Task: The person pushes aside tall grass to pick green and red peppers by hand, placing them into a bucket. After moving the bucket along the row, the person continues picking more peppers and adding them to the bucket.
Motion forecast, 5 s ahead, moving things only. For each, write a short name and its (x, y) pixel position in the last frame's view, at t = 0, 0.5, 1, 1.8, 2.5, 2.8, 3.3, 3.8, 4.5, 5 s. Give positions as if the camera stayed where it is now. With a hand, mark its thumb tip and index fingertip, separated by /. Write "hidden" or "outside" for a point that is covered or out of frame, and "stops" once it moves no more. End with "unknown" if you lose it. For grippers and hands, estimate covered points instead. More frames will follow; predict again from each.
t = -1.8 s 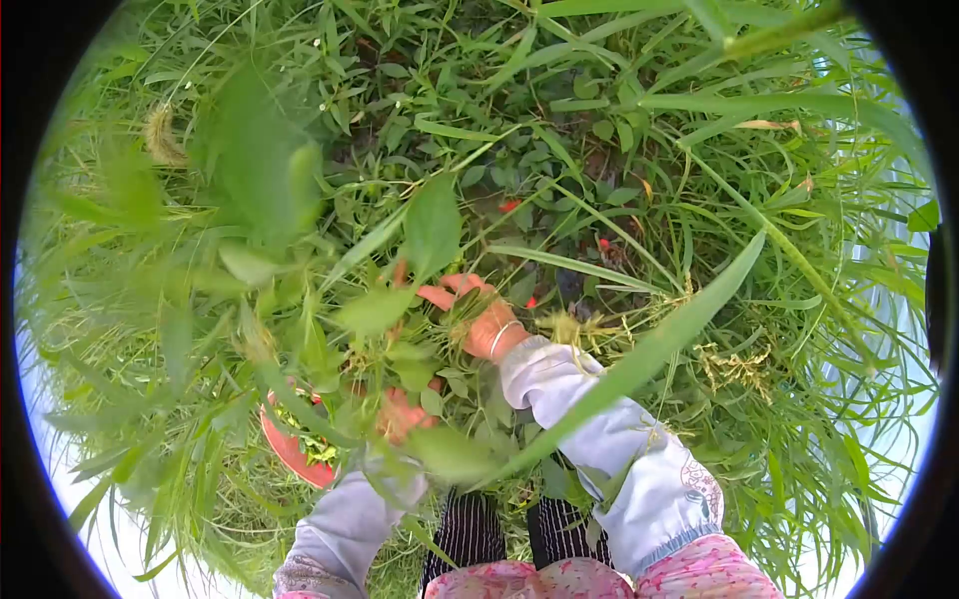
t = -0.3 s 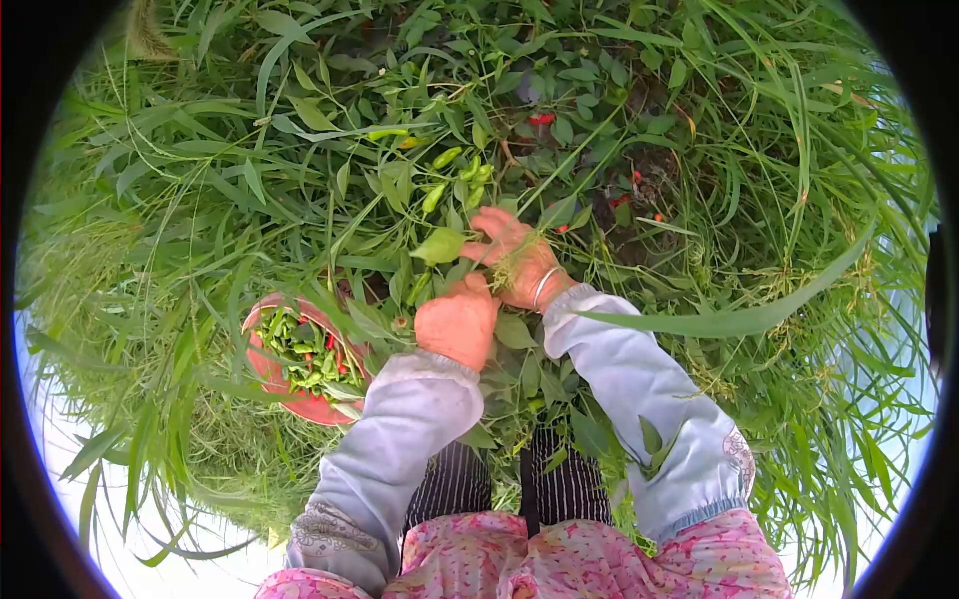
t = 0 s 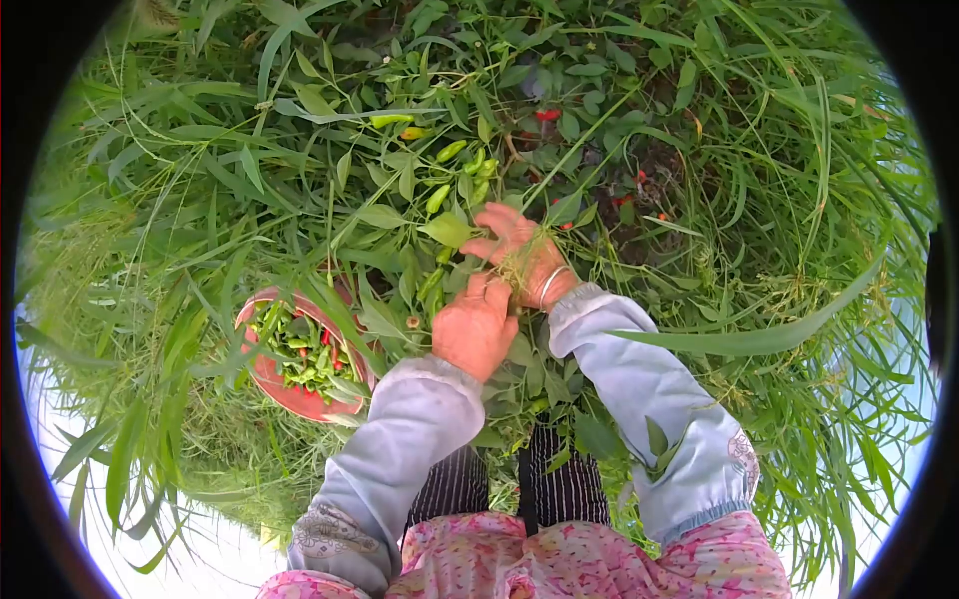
handful of green peppers: hidden (478, 361) (439, 373) (380, 390) (465, 250) (488, 215) (481, 253) hidden hidden hidden
left hand: (506, 315)/(499, 291) (495, 369)/(490, 346) (441, 292)/(427, 277) (419, 383)/(409, 378) (475, 229)/(462, 211) (484, 227)/(472, 209) (480, 269)/(481, 246) (406, 227)/(403, 209) (525, 311)/(519, 306) (548, 306)/(539, 303)
right hand: (486, 275)/(473, 251) (487, 270)/(478, 255) (498, 278)/(484, 262) (507, 281)/(489, 262) (514, 285)/(506, 276) (514, 285)/(506, 276) (510, 281)/(502, 268) (511, 285)/(499, 271) (453, 204)/(457, 198) (396, 203)/(388, 182)

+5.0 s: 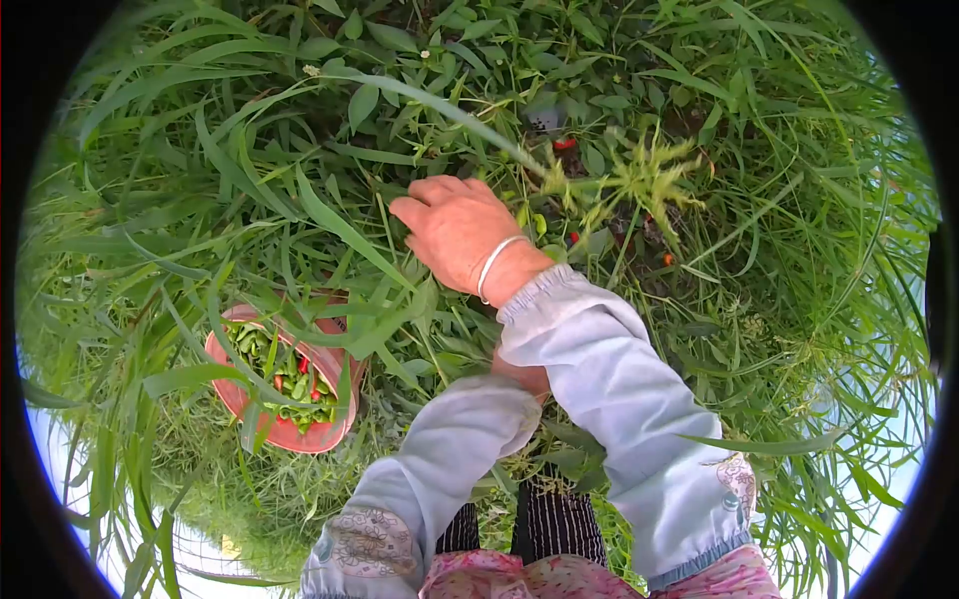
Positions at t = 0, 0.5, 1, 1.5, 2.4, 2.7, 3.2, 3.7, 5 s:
pink plastic bucket: (288, 374) (288, 374) (288, 374) (288, 374) (288, 374) (288, 374) (288, 374) (302, 378) (340, 371)
handful of green peppers: hidden (434, 283) (477, 238) (501, 212) (516, 187) (551, 227) hidden hidden hidden
left hand: (552, 343)/(542, 340) (472, 286)/(454, 282) (495, 245)/(481, 230) (528, 226)/(514, 228) (536, 178)/(538, 167) (553, 242)/(549, 219) (297, 419)/(293, 393) (297, 412)/(289, 391) (484, 322)/(501, 305)
right hand: (417, 231)/(409, 206) (521, 291)/(515, 283) (524, 292)/(517, 280) (523, 292)/(518, 280) (520, 292)/(515, 278) (509, 295)/(503, 272) (504, 322)/(499, 307) (514, 322)/(502, 303) (497, 277)/(510, 239)

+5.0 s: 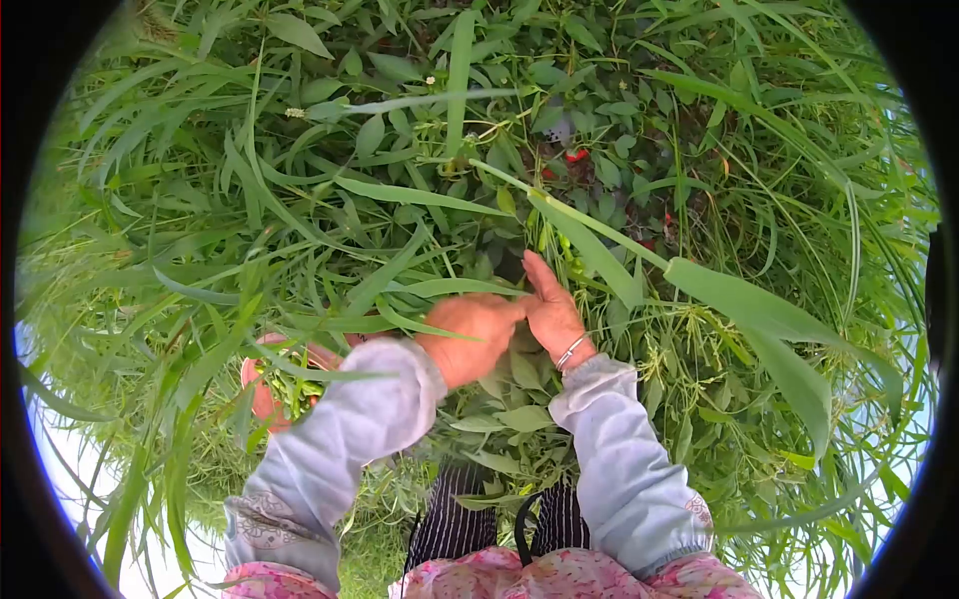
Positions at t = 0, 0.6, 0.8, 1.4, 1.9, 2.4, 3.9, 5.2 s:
pepper plant branch: hidden hidden hidden hidden (513, 268) (530, 268) (546, 254) (540, 259)
left hand: (500, 339)/(518, 321) (343, 329)/(348, 287) (354, 327)/(358, 285) (416, 264)/(432, 234) (479, 312)/(481, 283) (486, 362)/(498, 337) (435, 292)/(436, 283) (481, 374)/(480, 358)
right hand: (516, 293)/(527, 254) (523, 306)/(527, 275) (523, 300)/(529, 268) (525, 293)/(530, 263) (514, 281)/(517, 258) (548, 268)/(531, 259) (565, 258)/(550, 239) (556, 259)/(541, 243)

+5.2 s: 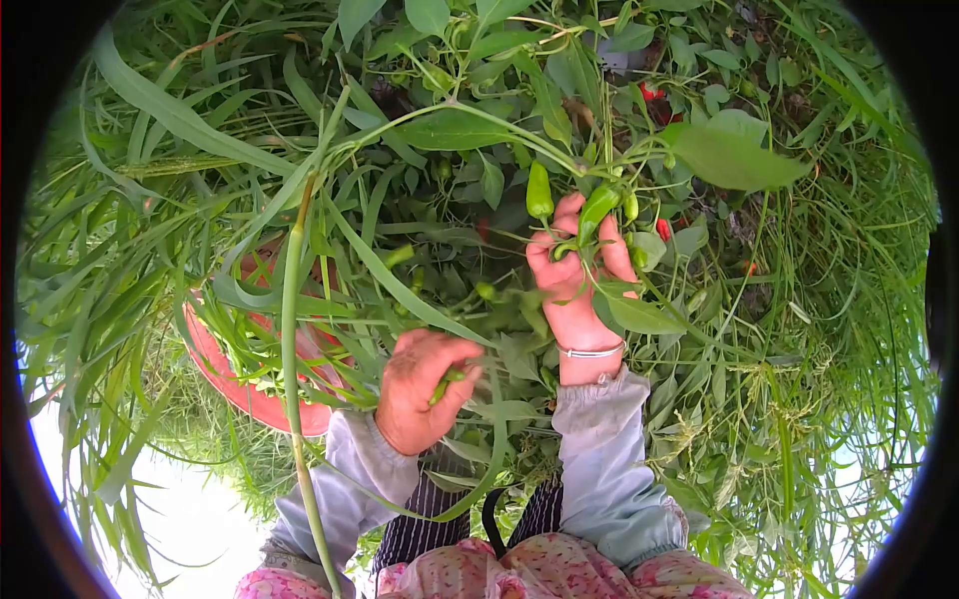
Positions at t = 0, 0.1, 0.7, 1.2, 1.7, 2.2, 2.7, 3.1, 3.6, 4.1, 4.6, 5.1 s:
handful of green peppers: (447, 383) (417, 393) hidden hidden hidden (504, 215) (489, 234) (494, 303) (275, 416) hidden hidden hidden
pepper plant branch: (590, 219) (591, 218) (596, 220) (596, 222) (590, 226) (571, 239) (547, 273) (551, 270) (581, 280) (553, 276) (522, 247) (533, 244)
left hand: (472, 372)/(475, 351) (452, 380)/(448, 360) (411, 290)/(423, 273) (438, 338)/(442, 320) (397, 234)/(413, 201) (543, 234)/(532, 202) (525, 265)/(531, 221) (512, 324)/(511, 276) (301, 404)/(299, 390) (246, 385)/(219, 354) (613, 439)/(618, 411) (456, 212)/(465, 189)
right hand: (614, 225)/(598, 196) (614, 224)/(600, 199) (618, 224)/(605, 199) (614, 230)/(602, 202) (613, 231)/(595, 208) (595, 236)/(577, 214) (578, 224)/(560, 194) (568, 229)/(558, 197) (609, 231)/(580, 194) (571, 234)/(561, 200) (502, 257)/(515, 225) (517, 256)/(521, 219)

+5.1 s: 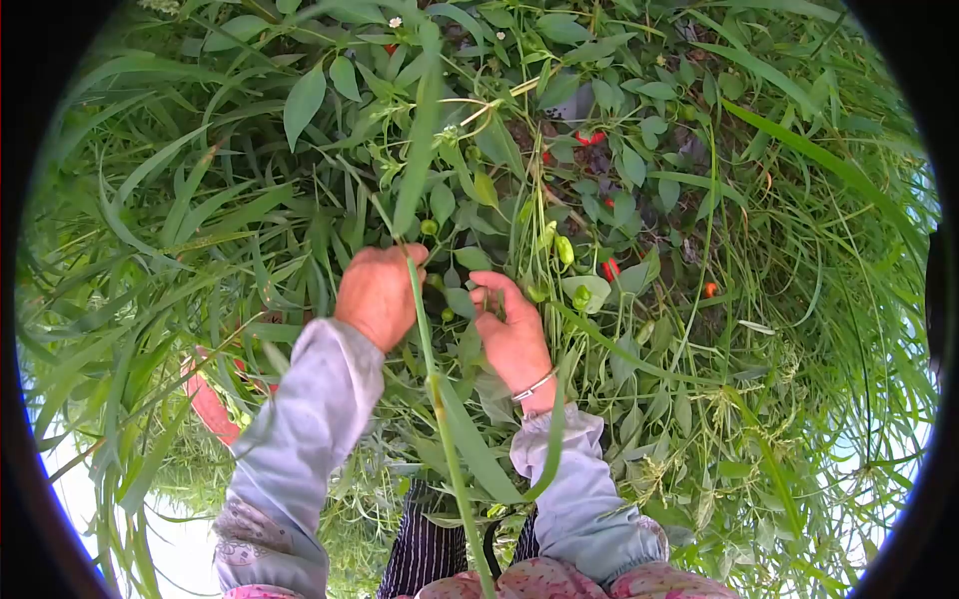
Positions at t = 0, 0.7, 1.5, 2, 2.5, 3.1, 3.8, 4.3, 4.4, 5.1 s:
handful of green peppers: hidden hidden hidden hidden hidden (347, 296) (399, 295) (396, 320) (385, 298) hidden
pepper plant branch: (487, 299) (506, 305) (504, 313) (497, 307) (491, 309) (516, 306) (517, 309) (513, 305) (515, 304) (528, 300)
left hand: (415, 278)/(421, 256) (447, 254)/(450, 229) (493, 311)/(476, 315) (479, 235)/(470, 218) (461, 288)/(449, 297) (358, 260)/(351, 272) (407, 272)/(404, 271) (409, 323)/(409, 313) (404, 298)/(405, 287) (196, 92)/(189, 58)
right hand: (474, 311)/(474, 278) (508, 282)/(495, 272) (503, 283)/(502, 285) (500, 280)/(495, 281) (500, 278)/(494, 279) (505, 280)/(496, 276) (507, 278)/(500, 277) (505, 282)/(497, 279) (500, 281)/(493, 277) (508, 272)/(498, 271)

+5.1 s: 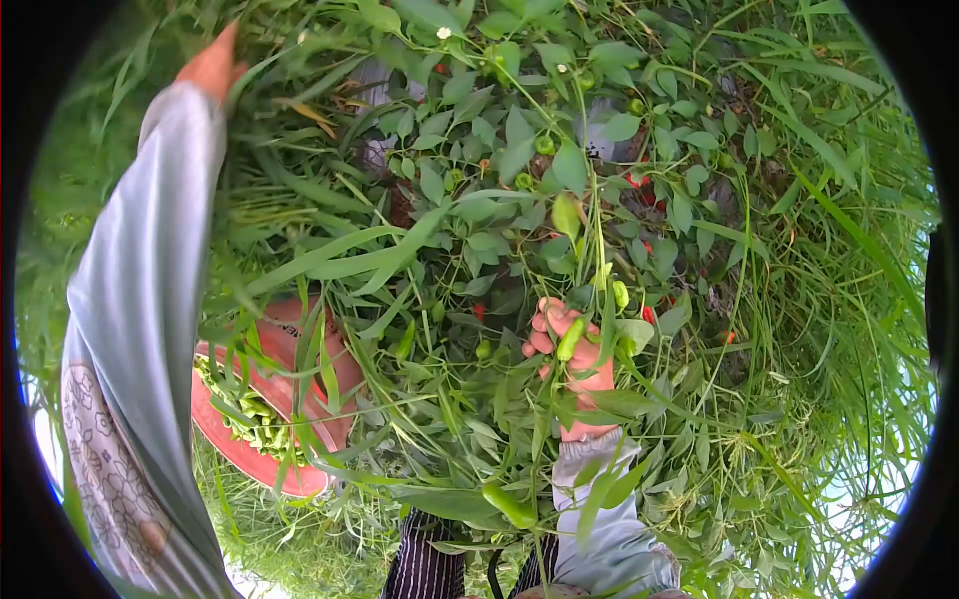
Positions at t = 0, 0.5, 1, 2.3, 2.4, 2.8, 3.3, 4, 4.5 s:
handful of green peppers: hidden hidden hidden (453, 248) (455, 226) (472, 201) (448, 260) hidden hidden
pepper plant branch: (569, 335) (566, 342) (543, 341) stops
left hand: (242, 63)/(240, 25) (323, 82)/(342, 45) (515, 191)/(522, 179) (469, 204)/(458, 195) (465, 188)/(451, 182) (471, 173)/(468, 174) (459, 242)/(462, 243) (381, 511)/(369, 508) (501, 370)/(478, 357)
right hand: (554, 306)/(540, 304) (543, 311)/(533, 308) (537, 319)/(531, 315) (534, 318)/(525, 313) (532, 319)/(525, 312) (534, 314)/(530, 319) (534, 318)/(531, 312) (539, 314)/(533, 307) (524, 323)/(519, 317)

